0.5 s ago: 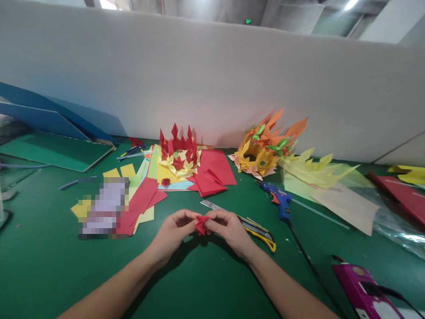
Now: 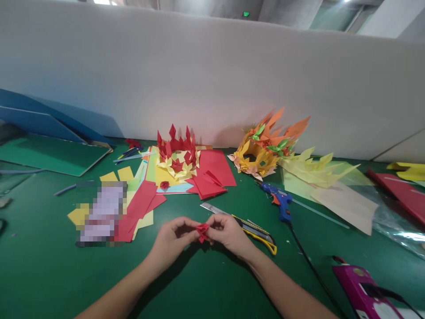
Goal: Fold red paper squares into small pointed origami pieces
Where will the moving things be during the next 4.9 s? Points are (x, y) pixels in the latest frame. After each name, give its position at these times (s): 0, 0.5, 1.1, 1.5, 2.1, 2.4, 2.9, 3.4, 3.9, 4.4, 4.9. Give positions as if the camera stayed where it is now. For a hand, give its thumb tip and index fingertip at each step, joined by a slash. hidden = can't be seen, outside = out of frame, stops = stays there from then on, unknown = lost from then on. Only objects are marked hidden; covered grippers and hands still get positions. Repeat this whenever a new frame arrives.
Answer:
small red origami piece: (203, 231) (201, 230) (196, 219) (199, 222) (200, 219) (202, 220) (200, 218) (204, 222) (203, 226) (202, 227) (203, 230)
left hand: (203, 232)/(200, 230) (201, 230)/(200, 228) (191, 222)/(190, 221) (193, 225)/(198, 232) (192, 225)/(196, 229) (194, 227)/(198, 229) (194, 225)/(196, 228) (199, 229)/(203, 228) (204, 230)/(202, 226) (203, 226)/(202, 221) (202, 227)/(207, 235)
right hand: (197, 233)/(205, 233) (200, 228)/(208, 228) (198, 230)/(196, 235) (199, 233)/(201, 234) (203, 226)/(201, 231) (202, 226)/(205, 230) (205, 223)/(206, 227) (207, 224)/(210, 227) (206, 228)/(208, 232) (206, 231)/(204, 237) (207, 231)/(204, 239)

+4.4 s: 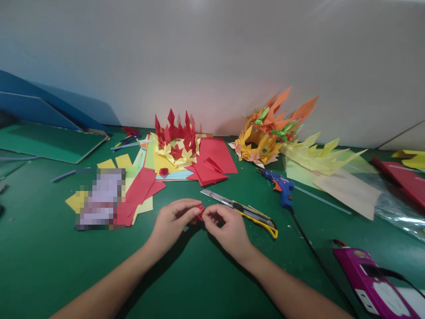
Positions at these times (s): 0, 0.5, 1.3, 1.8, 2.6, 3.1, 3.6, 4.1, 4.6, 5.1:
small red origami piece: (201, 212) (202, 214) (199, 215) (196, 220) (201, 209) (201, 216) (203, 211) (201, 216) (200, 219) (201, 214)
left hand: (202, 210)/(201, 206) (201, 211)/(207, 220) (199, 206)/(202, 214) (202, 206)/(197, 214) (205, 212)/(200, 203) (206, 208)/(202, 217) (205, 212)/(206, 207) (205, 209)/(206, 222) (201, 214)/(201, 233) (200, 215)/(214, 204)

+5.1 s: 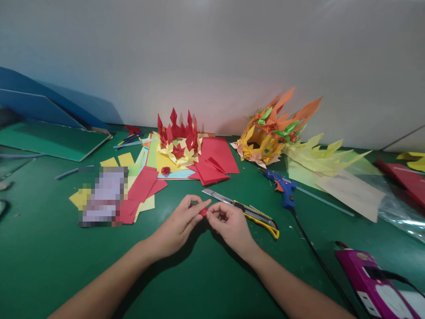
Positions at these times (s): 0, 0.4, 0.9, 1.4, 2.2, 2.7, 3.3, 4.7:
small red origami piece: (203, 213) (206, 210) (203, 215) (200, 208) (173, 178) (178, 184) stops
red paper square: (212, 174) (212, 174) (212, 174) (212, 174) (212, 174) (209, 171) (196, 215) (198, 214)
left hand: (202, 214)/(216, 203) (201, 211)/(207, 209) (205, 213)/(207, 217) (203, 206)/(204, 198) (176, 182)/(176, 176) (183, 185)/(185, 174) (198, 216)/(199, 203) (201, 210)/(203, 216)
right hand: (207, 214)/(208, 219) (208, 213)/(209, 218) (208, 218)/(206, 227) (219, 203)/(215, 197) (219, 191)/(212, 187) (219, 185)/(209, 174) (207, 212)/(197, 207) (204, 220)/(204, 226)

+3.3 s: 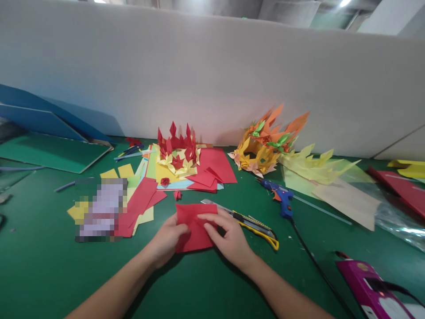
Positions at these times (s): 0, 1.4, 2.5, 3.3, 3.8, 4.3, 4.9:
red paper square: (196, 227) (197, 226) (203, 223) (206, 226) (206, 226) (202, 224) (203, 225)
left hand: (198, 228)/(199, 214) (201, 221)/(202, 227) (200, 215)/(205, 219) (204, 221)/(204, 222) (202, 219)/(203, 226) (198, 213)/(197, 219) (189, 213)/(192, 221)
right hand: (207, 223)/(197, 218) (204, 232)/(204, 238) (210, 223)/(215, 201) (203, 224)/(200, 219) (203, 225)/(201, 219) (202, 223)/(200, 222) (200, 225)/(202, 229)

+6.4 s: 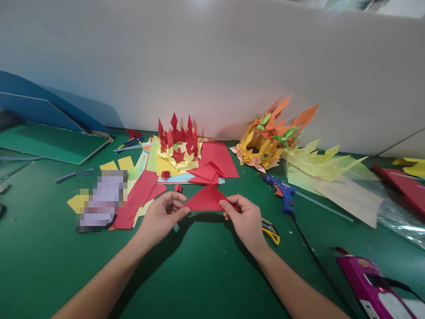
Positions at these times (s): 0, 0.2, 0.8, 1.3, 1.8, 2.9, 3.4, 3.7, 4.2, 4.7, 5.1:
red paper square: (207, 200) (218, 193) (208, 198) (207, 199) (209, 208) (205, 216) (204, 222) (201, 225) (205, 229) (208, 233) (203, 232)
left hand: (190, 207)/(184, 202) (178, 196)/(172, 192) (189, 206)/(183, 204) (189, 203)/(182, 206) (196, 216)/(197, 204) (200, 216)/(198, 217) (199, 216)/(203, 219) (199, 218)/(204, 223) (200, 222)/(204, 229) (200, 220)/(202, 223) (201, 218)/(199, 219)
right hand: (222, 200)/(224, 206) (230, 195)/(232, 201) (216, 208)/(221, 192) (216, 209)/(213, 204) (218, 207)/(217, 208) (208, 217)/(207, 213) (208, 215)/(205, 216) (209, 219)/(206, 222) (207, 223)/(206, 230) (208, 220)/(205, 223) (203, 225)/(201, 219)

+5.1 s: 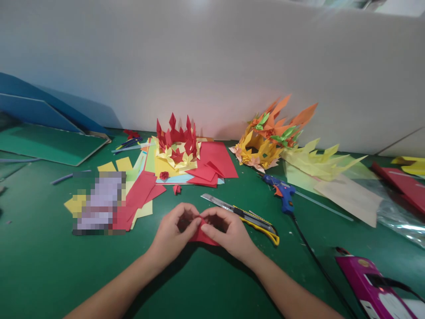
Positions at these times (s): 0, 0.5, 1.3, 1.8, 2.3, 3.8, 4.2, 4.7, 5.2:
red paper square: (202, 233) (198, 230) (201, 225) (201, 227) (206, 217) (197, 222) (198, 219) (199, 220) (200, 226)
left hand: (200, 219)/(198, 220) (202, 218)/(198, 219) (200, 213)/(194, 217) (202, 218)/(196, 223) (207, 223)/(203, 224) (200, 220)/(200, 212) (200, 216)/(197, 209) (201, 217)/(198, 212) (206, 218)/(203, 216)
right hand: (202, 226)/(199, 220) (204, 222)/(202, 216) (206, 216)/(206, 219) (208, 217)/(209, 221) (210, 212)/(212, 218) (210, 220)/(201, 216) (204, 224)/(203, 209) (206, 221)/(205, 210) (213, 217)/(206, 216)

